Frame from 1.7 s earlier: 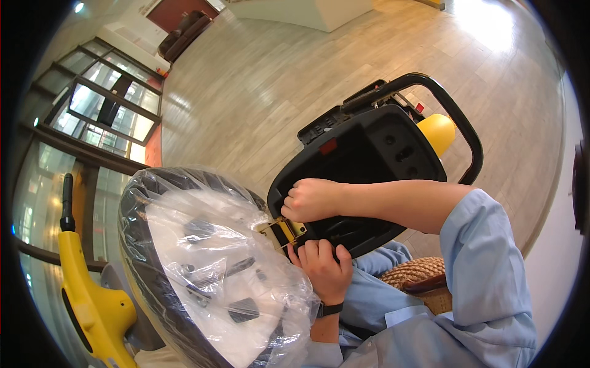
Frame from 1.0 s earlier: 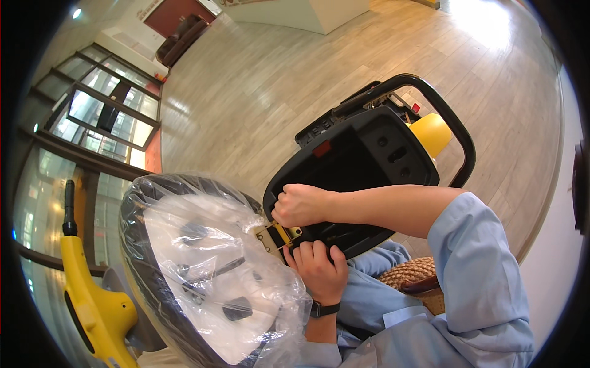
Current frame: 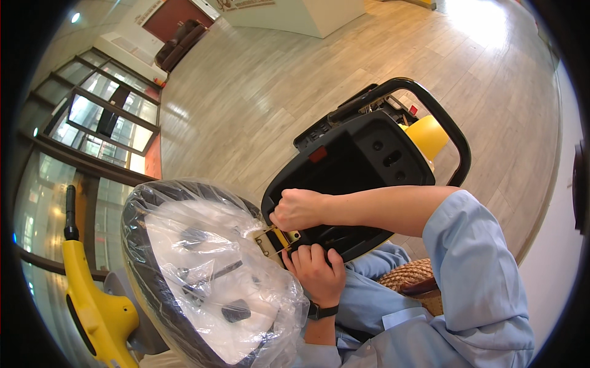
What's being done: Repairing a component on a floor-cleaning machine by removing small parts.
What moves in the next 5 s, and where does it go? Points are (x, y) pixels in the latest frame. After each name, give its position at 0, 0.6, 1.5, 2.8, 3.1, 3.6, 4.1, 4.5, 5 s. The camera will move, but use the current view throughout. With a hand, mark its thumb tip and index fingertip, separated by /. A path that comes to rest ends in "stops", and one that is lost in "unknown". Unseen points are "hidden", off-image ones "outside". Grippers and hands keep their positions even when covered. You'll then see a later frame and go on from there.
small metal screwdriver bit: hidden hidden hidden (317, 73) (309, 76) (314, 68) (310, 99) (316, 85) hidden
left hand: (329, 250)/(323, 256) (331, 250)/(324, 257) (329, 252)/(322, 258) (346, 264)/(337, 258) (343, 258)/(337, 247) (367, 240)/(365, 223) (379, 230)/(371, 203) (408, 221)/(394, 200) (396, 234)/(379, 219)
right hand: (285, 220)/(288, 214) (287, 222)/(291, 216) (284, 212)/(290, 206) (300, 82)/(327, 84) (300, 84)/(321, 82) (297, 69)/(307, 84) (300, 76)/(269, 95) (308, 67)/(283, 78) (323, 63)/(342, 80)

